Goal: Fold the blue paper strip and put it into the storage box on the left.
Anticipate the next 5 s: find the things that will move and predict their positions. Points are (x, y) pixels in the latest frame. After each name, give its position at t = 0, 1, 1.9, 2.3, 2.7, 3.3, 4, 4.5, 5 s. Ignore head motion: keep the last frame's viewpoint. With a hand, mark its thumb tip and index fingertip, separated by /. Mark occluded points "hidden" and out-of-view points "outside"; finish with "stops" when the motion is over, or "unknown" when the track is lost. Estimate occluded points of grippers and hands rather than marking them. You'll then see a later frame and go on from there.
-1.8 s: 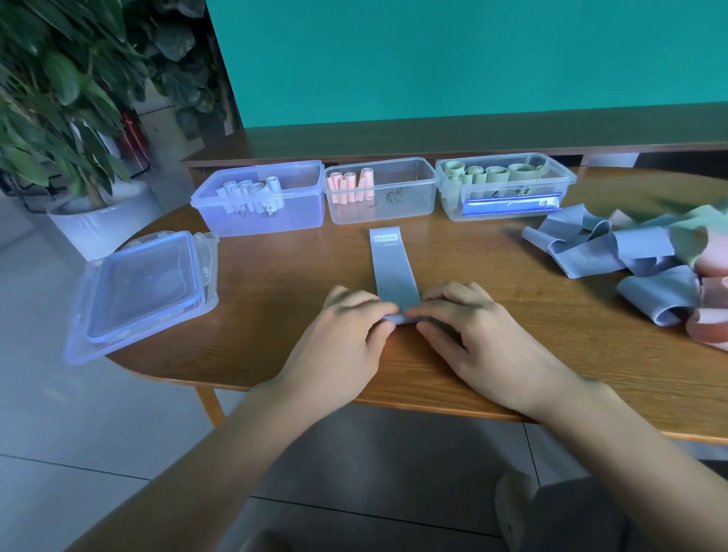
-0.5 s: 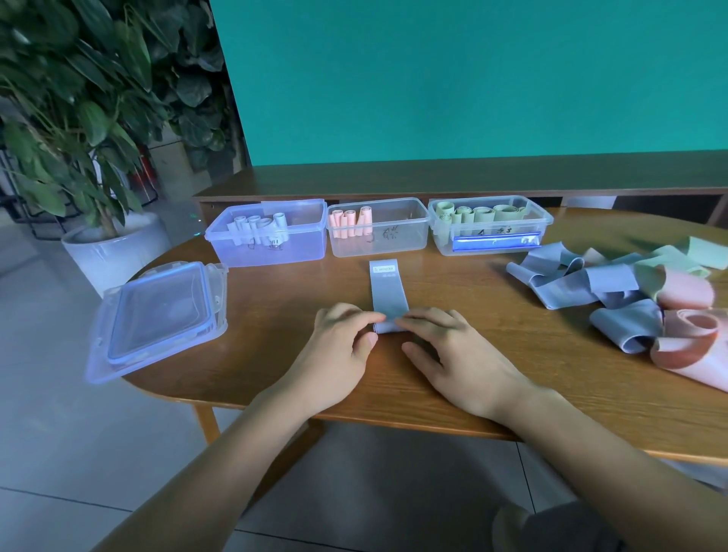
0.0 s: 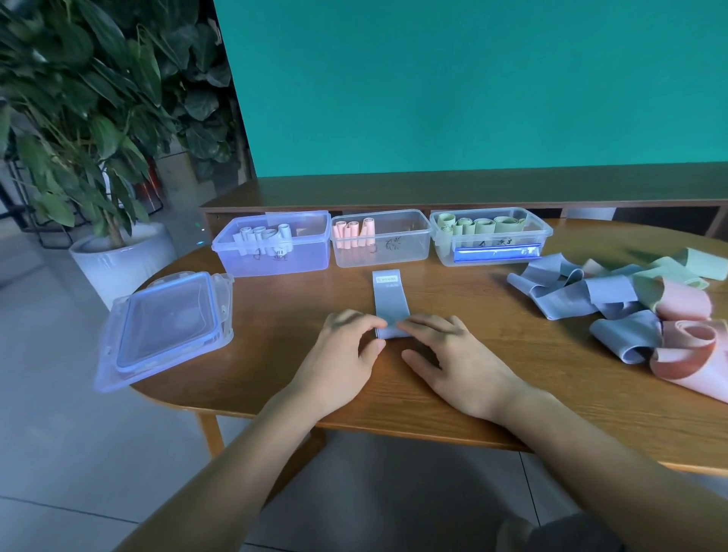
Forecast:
blue paper strip: (390, 306) (392, 300) (393, 304) (392, 301) (392, 298) (393, 293) (393, 289) (391, 284) (390, 280)
left hand: (379, 337)/(386, 319) (376, 323)/(379, 298) (381, 320)/(384, 318) (378, 311)/(383, 313) (385, 315)/(389, 302) (381, 305)/(384, 278) (383, 290)/(386, 278) (386, 287)/(385, 277) (389, 285)/(389, 271)
right hand: (407, 351)/(395, 321) (407, 335)/(397, 311) (422, 325)/(405, 296) (405, 318)/(403, 310) (406, 310)/(402, 308) (408, 304)/(401, 295) (408, 301)/(405, 290) (406, 289)/(402, 278) (406, 278)/(400, 275)

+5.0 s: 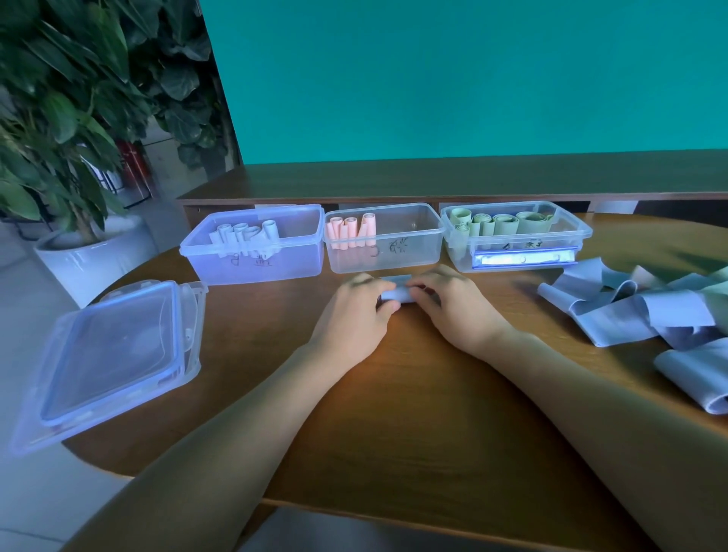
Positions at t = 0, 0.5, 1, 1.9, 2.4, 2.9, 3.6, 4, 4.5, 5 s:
blue paper strip: (396, 291) (397, 285) (394, 276) (354, 267) (278, 212) (287, 227) (282, 232) (281, 231) (279, 229) (286, 232)
left hand: (395, 299)/(395, 280) (395, 292)/(398, 264) (393, 283)/(389, 254) (356, 274)/(345, 259) (257, 230)/(246, 225) (269, 242)/(253, 232) (275, 243)/(256, 231) (278, 242)/(257, 226) stops
right hand: (415, 290)/(408, 285) (408, 290)/(400, 270) (406, 279)/(400, 260) (368, 271)/(363, 263) (287, 205)/(292, 202) (284, 221)/(291, 216) (276, 226)/(285, 221) (275, 226)/(288, 222) (274, 228)/(291, 223) (290, 229)/(288, 216)

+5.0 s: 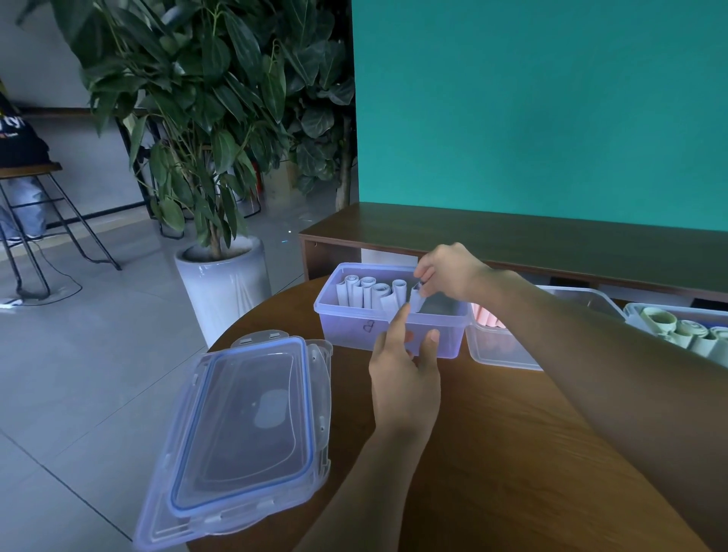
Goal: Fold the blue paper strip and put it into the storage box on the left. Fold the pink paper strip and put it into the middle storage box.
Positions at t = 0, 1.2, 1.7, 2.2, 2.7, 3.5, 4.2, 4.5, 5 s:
left hand: (432, 325)/(401, 298) (437, 328)/(402, 297) (436, 328)/(401, 297) (436, 328)/(401, 296) (445, 336)/(422, 311) outside unknown
right hand: (423, 295)/(421, 278) (425, 289)/(424, 286) (423, 292)/(420, 279) (428, 291)/(425, 278) (471, 275)/(475, 278) outside unknown

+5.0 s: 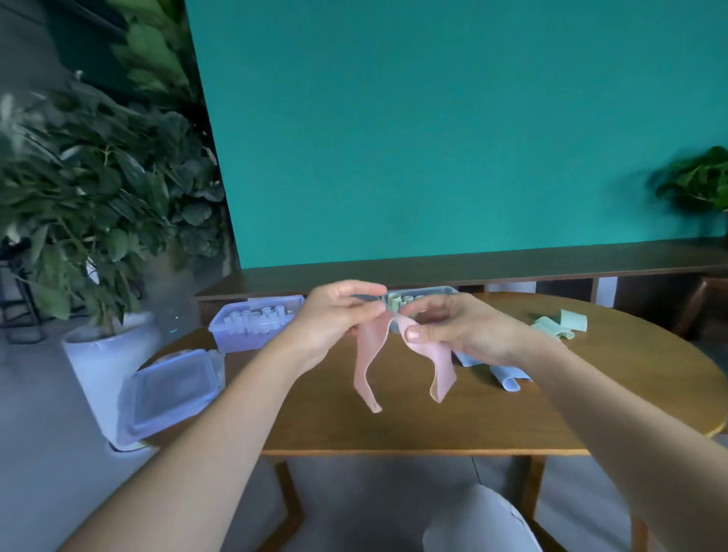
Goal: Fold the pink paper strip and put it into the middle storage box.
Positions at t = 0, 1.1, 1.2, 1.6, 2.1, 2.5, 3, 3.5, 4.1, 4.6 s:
pink paper strip: (396, 322) (393, 307) (398, 295) (372, 380) (370, 380) (360, 381) stops
left hand: (382, 306)/(386, 292) (350, 332)/(354, 332) (349, 322)/(354, 320) (329, 354)/(347, 345) (347, 375)/(353, 360) (364, 415)/(367, 400) (367, 431)/(362, 429) (362, 422)/(356, 427) (358, 423)/(362, 422) (362, 424)/(368, 425)
right hand: (408, 332)/(401, 317) (441, 271)/(441, 268) (439, 269)/(437, 265) (380, 396)/(375, 391) (387, 383)/(392, 401) (390, 389)/(390, 396) (379, 434)/(376, 428) (377, 426)/(378, 428) (378, 423)/(373, 421) (376, 431)/(373, 428)

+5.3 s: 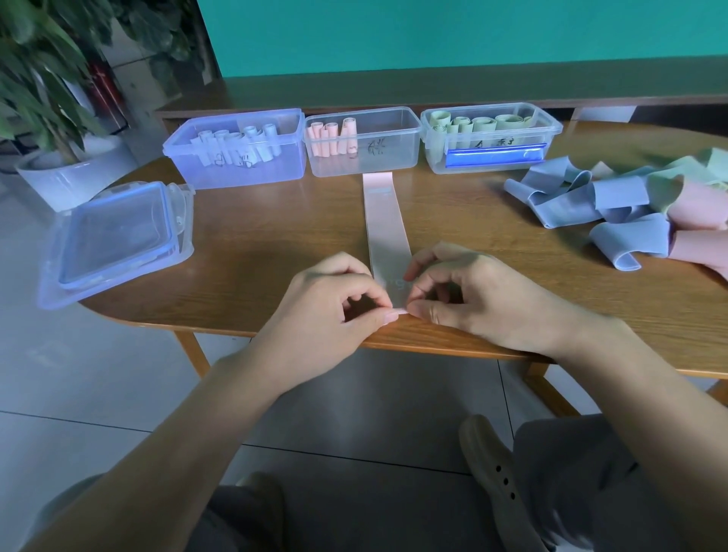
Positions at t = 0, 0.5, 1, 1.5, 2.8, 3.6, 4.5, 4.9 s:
pink paper strip: (388, 241) (387, 240) (389, 238) (387, 235) (386, 229) (386, 225) (385, 216) (384, 216)
left hand: (397, 312)/(390, 309) (392, 298)/(379, 303) (388, 295)/(392, 302) (388, 288)/(390, 295) (391, 285)/(389, 285) (391, 278)/(398, 274) (395, 258)/(390, 258) (388, 252)/(388, 253)
right hand: (412, 311)/(409, 312) (410, 300)/(418, 304) (411, 294)/(418, 291) (413, 303)/(408, 300) (411, 286)/(409, 290) (413, 271)/(404, 275) (408, 264)/(404, 258) (409, 258)/(400, 250)

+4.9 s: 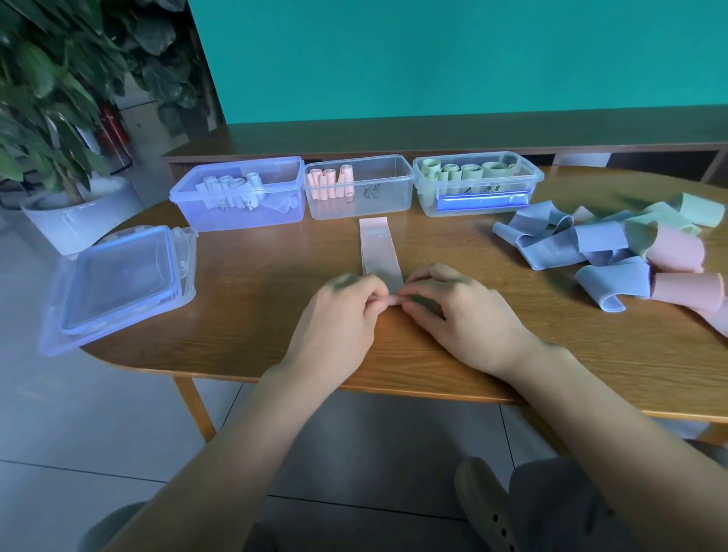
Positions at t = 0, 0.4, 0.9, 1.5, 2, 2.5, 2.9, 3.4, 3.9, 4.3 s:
pink paper strip: (380, 262) (380, 259) (379, 255) (375, 255) (374, 249) (372, 247) (370, 244) (369, 240) (372, 244) (381, 249)
left hand: (384, 296)/(385, 296) (382, 292)/(383, 282) (385, 281)/(386, 282) (381, 283)/(384, 283) (379, 273)/(386, 271) (376, 271)/(379, 269) (373, 262)/(377, 251) (372, 259)/(373, 246) (368, 254)/(369, 250) (374, 256)/(374, 252)
right hand: (405, 301)/(396, 293) (405, 302)/(395, 286) (407, 293)/(391, 264) (400, 288)/(398, 279) (395, 281)/(386, 269) (394, 271)/(383, 264) (390, 259)/(384, 256) (385, 259)/(380, 250) (388, 256)/(381, 250) (390, 257)/(389, 254)

